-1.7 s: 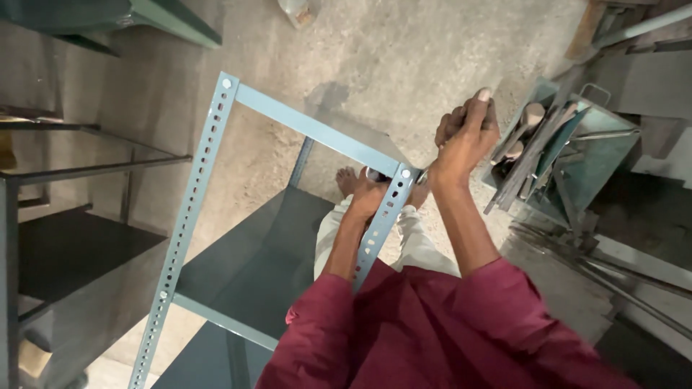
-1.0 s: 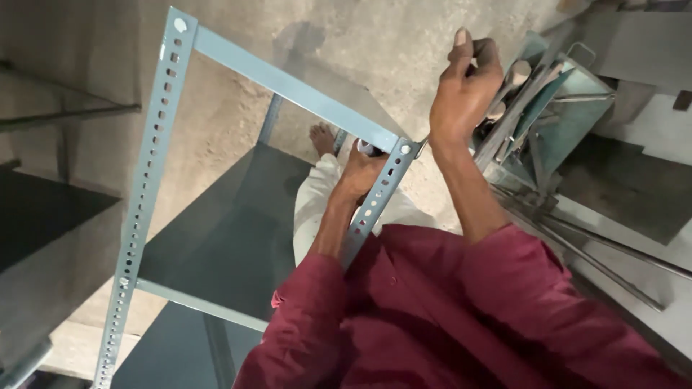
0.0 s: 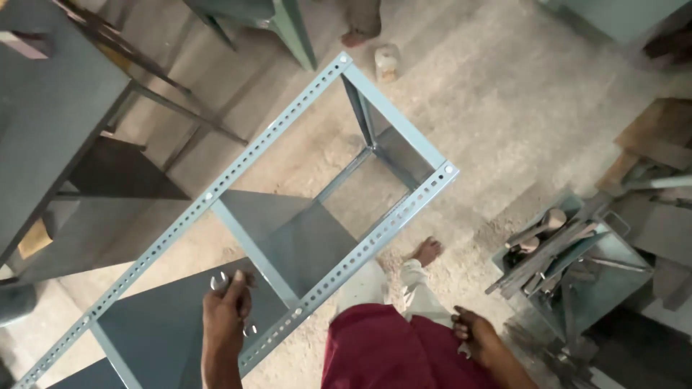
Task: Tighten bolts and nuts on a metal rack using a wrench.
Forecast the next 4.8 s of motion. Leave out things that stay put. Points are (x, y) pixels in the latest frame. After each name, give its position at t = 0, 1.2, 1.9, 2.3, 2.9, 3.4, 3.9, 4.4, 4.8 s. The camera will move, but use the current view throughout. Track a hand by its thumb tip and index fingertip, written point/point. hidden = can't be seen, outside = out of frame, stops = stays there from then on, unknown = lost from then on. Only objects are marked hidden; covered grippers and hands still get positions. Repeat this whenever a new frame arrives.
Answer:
larger silver open-ended wrench: (231, 303) hidden (302, 262) (306, 259) (312, 253) (305, 256) (321, 258) (237, 301) (241, 299)
smaller silver open-ended wrench: (463, 344) hidden (331, 267) (326, 257) (350, 284) (339, 258) (346, 314) (329, 230) (336, 221)
left hand: (242, 275)/(255, 283) (354, 220)/(361, 223) (310, 262)/(317, 267) (308, 259)/(318, 266) (316, 253)/(324, 258) (305, 255)/(314, 261) (322, 260)/(322, 261) (236, 303)/(249, 285) (213, 297)/(241, 275)

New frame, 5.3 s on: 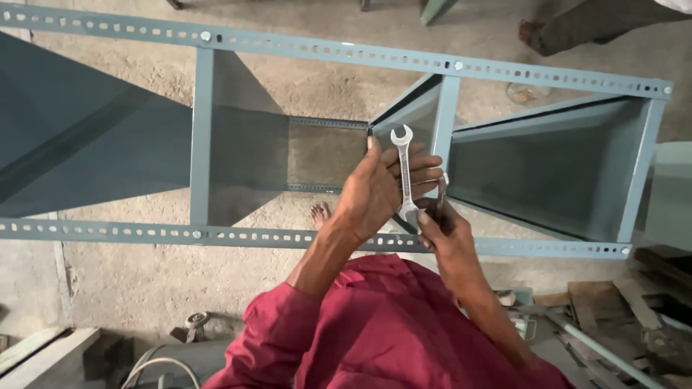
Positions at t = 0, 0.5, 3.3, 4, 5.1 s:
larger silver open-ended wrench: (405, 173) (422, 215) hidden (428, 254) (466, 251)
smaller silver open-ended wrench: (442, 192) (417, 203) hidden hidden (430, 201)
left hand: (368, 139)/(423, 147) (400, 170)/(415, 197) (424, 249)/(431, 243) (459, 216)/(440, 225) (445, 212)/(434, 215)
right hand: (426, 215)/(420, 212) (448, 217)/(451, 206) unknown

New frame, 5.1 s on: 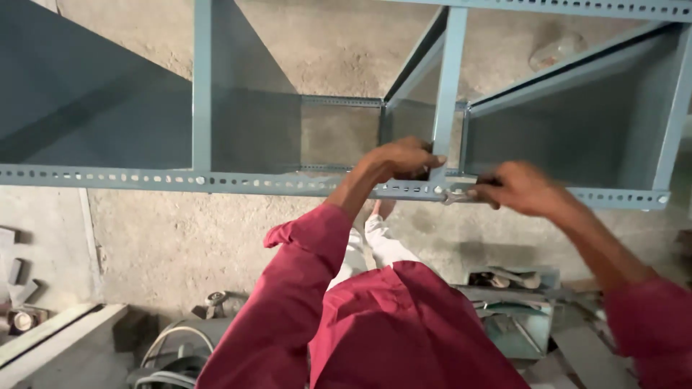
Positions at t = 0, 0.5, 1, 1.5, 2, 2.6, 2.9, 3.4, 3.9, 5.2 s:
larger silver open-ended wrench: (467, 196) (460, 180) (451, 219) (474, 182) (469, 172) (466, 190) (454, 200) (459, 194) (446, 200) (440, 207)
smaller silver open-ended wrench: (426, 147) (416, 154) (418, 162) (420, 170) hidden hidden hidden hidden hidden (391, 159)
left hand: (442, 156)/(432, 163) (428, 142)/(426, 156) (417, 164)/(416, 172) (415, 174)/(409, 167) (421, 176)/(415, 162) (409, 189)/(420, 164) (415, 179)/(420, 164) (413, 178)/(417, 166) (418, 185)/(412, 172) (402, 175)/(401, 169)
right hand: (471, 189)/(479, 193) (462, 186)/(464, 201) (450, 227)/(440, 236) (482, 182)/(482, 194) (472, 172)/(479, 183) (476, 190)/(465, 199) (453, 206)/(444, 220) (465, 196)/(453, 212) (451, 207)/(436, 220) (444, 205)/(432, 221)

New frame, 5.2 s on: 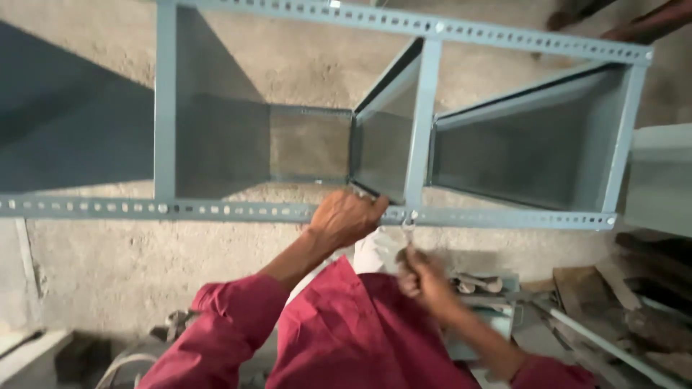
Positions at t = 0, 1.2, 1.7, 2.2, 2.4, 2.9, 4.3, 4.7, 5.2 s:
larger silver open-ended wrench: (410, 242) hidden (424, 260) (416, 249) (407, 252) (396, 249) (423, 250) (397, 260) (390, 255)
smaller silver open-ended wrench: (362, 193) hidden (372, 208) (362, 201) (363, 207) (362, 206) (361, 206) (361, 215) (361, 212)
left hand: (373, 210)/(372, 204) (391, 222)/(398, 207) (387, 228)/(385, 224) (374, 221)/(372, 217) (375, 223)/(373, 219) (376, 227)/(374, 220) (373, 227)/(370, 224) (371, 231)/(369, 225) (377, 226)/(377, 221)

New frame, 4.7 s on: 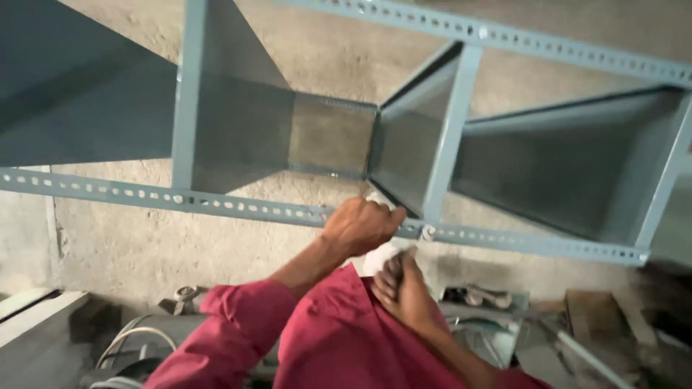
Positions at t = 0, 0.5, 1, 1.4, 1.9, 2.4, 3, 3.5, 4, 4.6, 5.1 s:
larger silver open-ended wrench: (411, 249) (404, 244) (417, 271) (451, 244) (444, 242) (416, 253) (511, 278) hidden hidden (555, 381) (530, 313)
smaller silver open-ended wrench: (379, 200) (380, 197) (380, 194) (387, 194) hidden hidden hidden hidden hidden hidden (473, 242)
left hand: (388, 217)/(386, 211) (394, 213)/(396, 207) (391, 212)/(388, 210) (392, 212)/(390, 209) (387, 211)/(389, 207) (387, 224)/(390, 209) (431, 210)/(414, 211) (387, 258)/(369, 235) (365, 244)/(367, 230) (460, 273)/(457, 267) (477, 262)/(468, 259)
right hand: (415, 245)/(396, 265) (425, 244)/(409, 261) (420, 261)/(405, 282) (454, 239)/(445, 260) (446, 237)/(450, 266) (421, 249)/(407, 273) (501, 286)/(502, 272) (389, 333)/(382, 328) (432, 331)/(429, 306) (555, 376)/(548, 357) (541, 315)/(539, 306)

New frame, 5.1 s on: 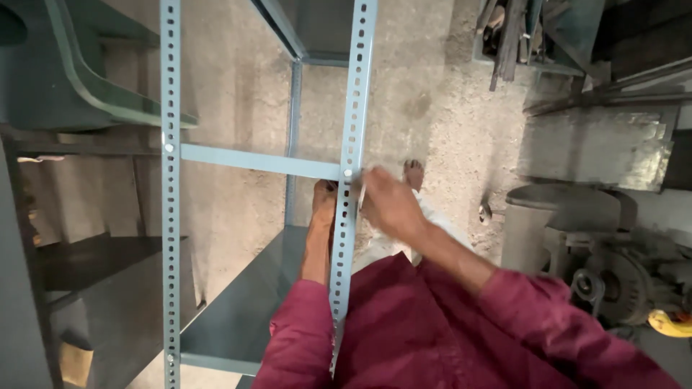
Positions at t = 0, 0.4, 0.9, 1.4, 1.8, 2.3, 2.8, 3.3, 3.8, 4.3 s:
larger silver open-ended wrench: (362, 194) (382, 171) (364, 196) (387, 182) (383, 152) (377, 203) (382, 186) (400, 189) (396, 155) (386, 210)
smaller silver open-ended wrench: (331, 187) (333, 187) (330, 185) (342, 178) (344, 180) (346, 181) (352, 179) (351, 184) stops
left hand: (349, 185)/(350, 186) (349, 185)/(351, 185) (347, 181)/(351, 185) (357, 180)/(358, 180) (360, 180)/(363, 182) (361, 181)/(363, 183) (367, 177)/(369, 175) (367, 187)/(365, 184) (371, 184)/(372, 182) (371, 184)/(375, 181)
right hand: (370, 182)/(365, 178) (394, 168)/(382, 179) (355, 188)/(359, 182) (391, 173)/(384, 181) (388, 138)/(383, 152) (373, 207)/(372, 200) (379, 184)/(376, 181) (404, 185)/(395, 193) (405, 139)/(398, 148) (387, 204)/(384, 204)

